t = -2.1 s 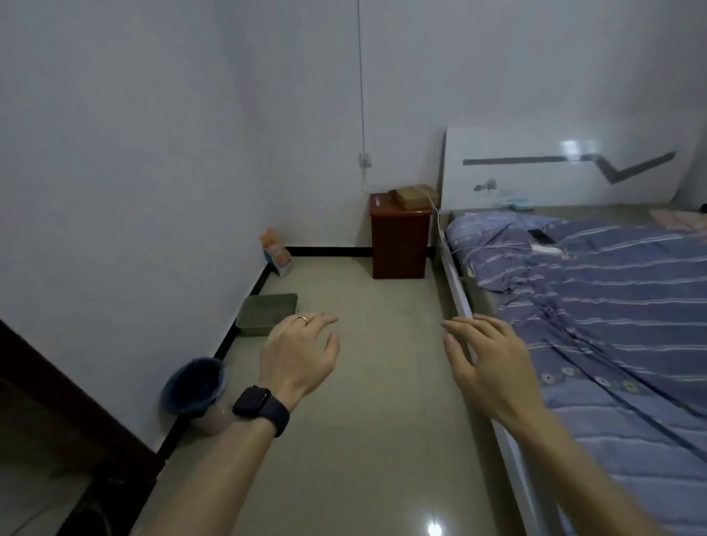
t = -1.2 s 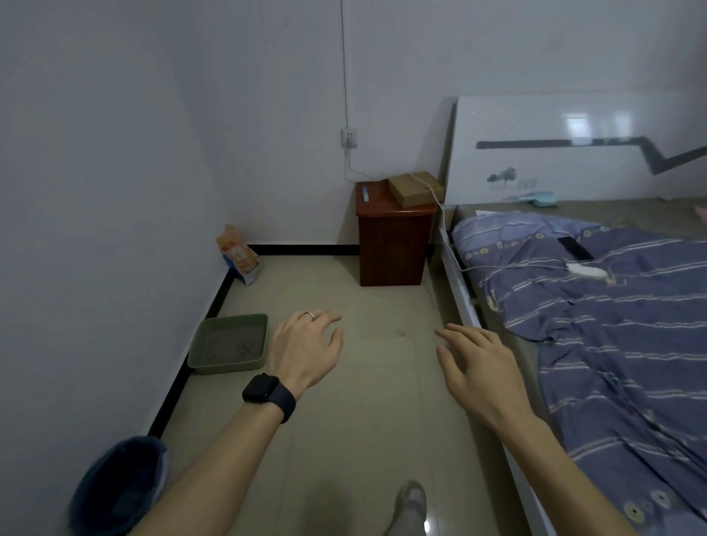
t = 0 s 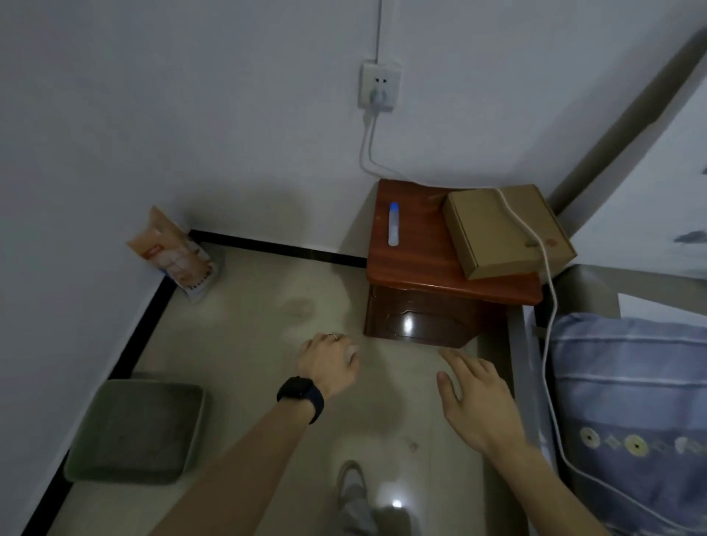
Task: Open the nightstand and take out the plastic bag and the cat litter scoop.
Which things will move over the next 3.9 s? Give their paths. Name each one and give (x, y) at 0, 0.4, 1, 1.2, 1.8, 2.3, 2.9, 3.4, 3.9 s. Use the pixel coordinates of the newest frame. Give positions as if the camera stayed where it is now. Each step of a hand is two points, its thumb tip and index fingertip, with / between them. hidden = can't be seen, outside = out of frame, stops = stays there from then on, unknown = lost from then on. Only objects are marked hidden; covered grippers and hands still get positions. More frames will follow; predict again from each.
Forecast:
red-brown wooden nightstand door: (422, 325) (422, 325) (422, 325) (431, 324) (430, 343) (431, 348) (445, 357) (491, 380) (495, 383)
left hand: (357, 351)/(355, 338) (383, 315)/(368, 293) (393, 303)/(374, 294) (381, 302)/(374, 302) (389, 350)/(379, 359) (389, 358)/(378, 367) (423, 315)/(422, 284) (430, 313)/(422, 285) (434, 315)/(423, 286)
right hand: (441, 375)/(443, 349) (419, 309)/(434, 281) (419, 300)/(436, 281) (420, 300)/(436, 281) (416, 339)/(457, 330) (413, 344)/(456, 338) (442, 379)/(479, 354) (517, 405)/(523, 374) (496, 404)/(522, 385)

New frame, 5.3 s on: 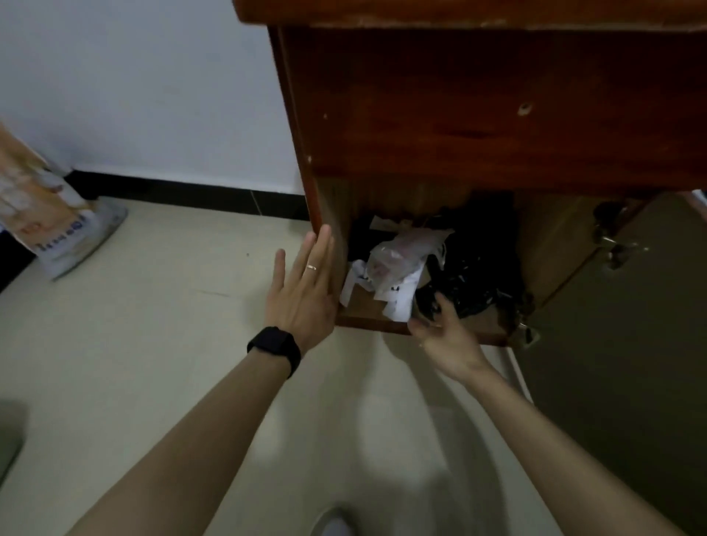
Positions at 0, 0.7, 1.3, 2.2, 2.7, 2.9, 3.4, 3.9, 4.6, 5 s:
red-brown wooden nightstand door: (630, 354) (630, 354) (630, 354) (630, 354) (630, 354) (630, 354) (630, 354) (630, 354) (588, 413) (548, 388)
clear plastic bag with red print: (400, 257) (397, 257) (374, 352) (267, 364) (263, 366) (255, 377) (205, 477) (182, 480) stops
white slotted cat litter scoop: hidden (361, 260) (361, 260) (380, 260) (385, 260) (379, 288) (272, 423) (270, 412) stops
left hand: (333, 296)/(327, 237) (322, 300)/(328, 244) (365, 344)/(362, 329) (247, 360)/(249, 344) (241, 362)/(244, 346) (230, 374)/(235, 359) (181, 469)/(175, 451) (219, 434)/(178, 397) (485, 156)/outside (471, 150)/outside
right hand: (408, 317)/(434, 287) (413, 276)/(402, 265) (409, 376)/(390, 368) (387, 296)/(397, 301) (391, 280)/(390, 281) (390, 330)/(395, 327) (301, 443)/(302, 446) (320, 424)/(319, 403) outside outside

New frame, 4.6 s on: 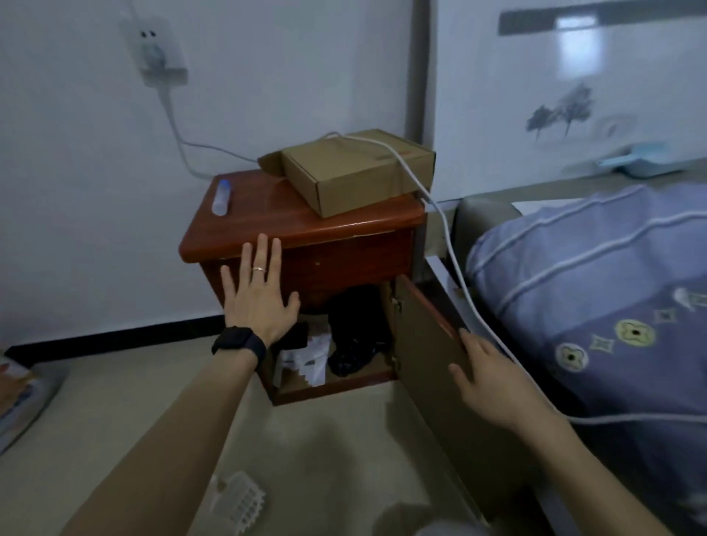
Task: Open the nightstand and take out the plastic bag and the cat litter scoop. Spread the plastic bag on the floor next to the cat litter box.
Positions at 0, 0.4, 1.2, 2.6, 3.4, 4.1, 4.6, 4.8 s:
red-brown wooden nightstand door: (453, 403) (428, 396) (348, 362) (351, 346) stops
white slotted cat litter scoop: (235, 500) (235, 500) (235, 500) (235, 500) (235, 500) outside hidden hidden
left hand: (296, 292)/(271, 240) (293, 289)/(271, 238) (256, 290)/(253, 244) outside/(95, 497) outside outside unknown
right hand: (450, 364)/(462, 328) (439, 406)/(428, 343) (293, 366)/(300, 324) (235, 451)/(224, 410) (203, 531)/(217, 462) outside unknown

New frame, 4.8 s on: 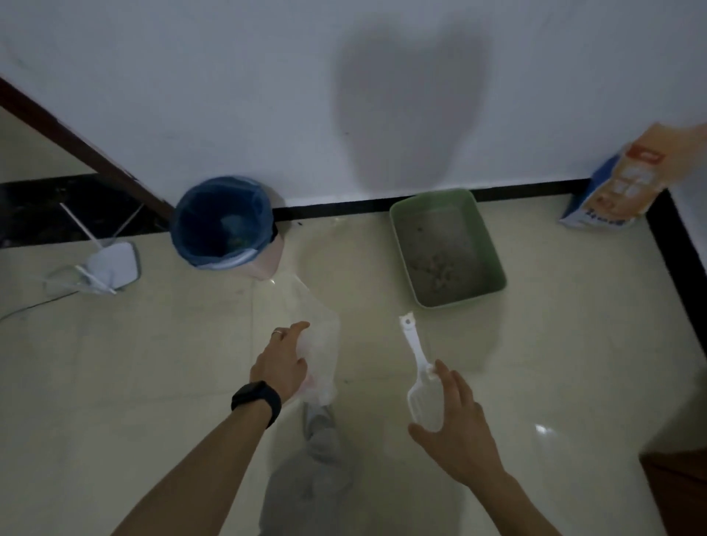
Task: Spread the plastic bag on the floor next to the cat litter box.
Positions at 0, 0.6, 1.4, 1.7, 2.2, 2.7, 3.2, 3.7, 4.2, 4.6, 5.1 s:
clear plastic bag with red print: (317, 351) (314, 286) (313, 285) (341, 251) (336, 260) (329, 262) (333, 276) (327, 276) (325, 273) (326, 272) (333, 274)
white slotted cat litter scoop: (425, 384) (351, 266) (317, 231) stops
left hand: (298, 358)/(305, 323) (300, 296)/(305, 274) (302, 290)/(290, 261) (332, 240)/(314, 229) (329, 227)/(336, 243) (301, 268)/(300, 265) (312, 270)/(318, 269) (294, 275)/(306, 273) (306, 270)/(316, 272) (308, 276)/(294, 265) (304, 292)/(301, 264)
right hand: (407, 424)/(443, 361) (355, 285)/(352, 250) (313, 258)/(313, 264) (354, 243)/(355, 238) (347, 257)/(342, 256) (375, 241)/(372, 241) (339, 279)/(342, 260) (345, 281)/(344, 273) (336, 270)/(334, 258) (348, 265)/(345, 260) (368, 280)/(347, 250)

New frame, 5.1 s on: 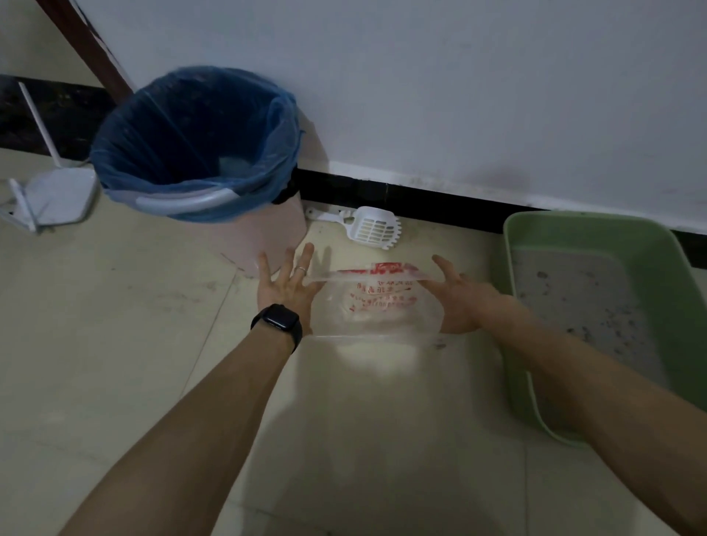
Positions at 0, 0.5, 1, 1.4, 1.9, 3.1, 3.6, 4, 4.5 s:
clear plastic bag with red print: (373, 304) (383, 310) (394, 316) (390, 303) (380, 318) (378, 311) (378, 315) (380, 320) (381, 314)
left hand: (310, 319)/(323, 267) (356, 300)/(355, 271) (378, 306)/(391, 301) (347, 284)/(362, 270) (339, 328)/(351, 277) (354, 299)/(355, 280) (352, 317)/(370, 277) (374, 314)/(374, 281) (377, 328)/(367, 276)
right hand: (437, 336)/(412, 267) (408, 305)/(400, 281) (421, 304)/(409, 299) (421, 311)/(418, 276) (407, 344)/(414, 285) (396, 338)/(389, 286) (395, 319)/(390, 273) (388, 323)/(385, 279) (406, 332)/(392, 270)

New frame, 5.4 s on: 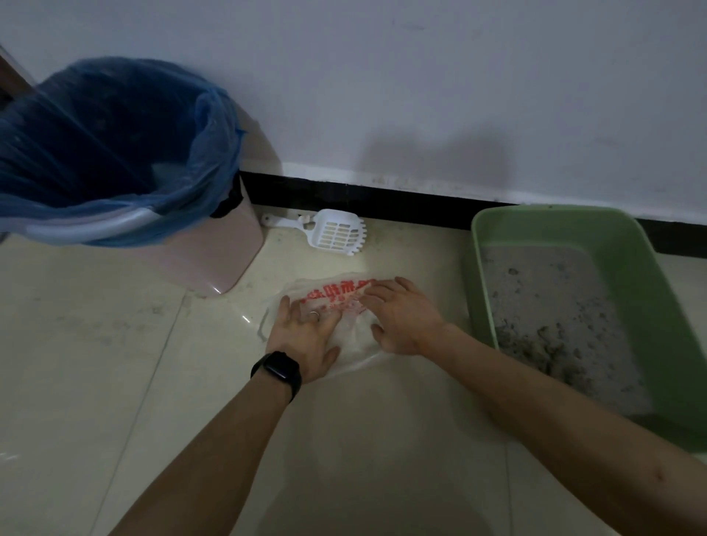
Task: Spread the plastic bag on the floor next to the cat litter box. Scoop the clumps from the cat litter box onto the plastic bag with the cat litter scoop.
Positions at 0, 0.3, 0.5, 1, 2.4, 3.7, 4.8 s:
white slotted cat litter scoop: (328, 230) (328, 230) (328, 230) (328, 230) (469, 188) (660, 384) (541, 343)
left hand: (340, 345)/(335, 303) (335, 369)/(330, 316) (328, 363)/(320, 323) (306, 250)/(302, 226) (471, 232)/(446, 222) (497, 357)/(492, 287) (497, 350)/(485, 292)
right hand: (372, 326)/(358, 293) (392, 363)/(377, 313) (387, 360)/(370, 311) (384, 271)/(379, 250) (489, 202)/(467, 212) (678, 392)/(683, 395) (552, 361)/(543, 351)

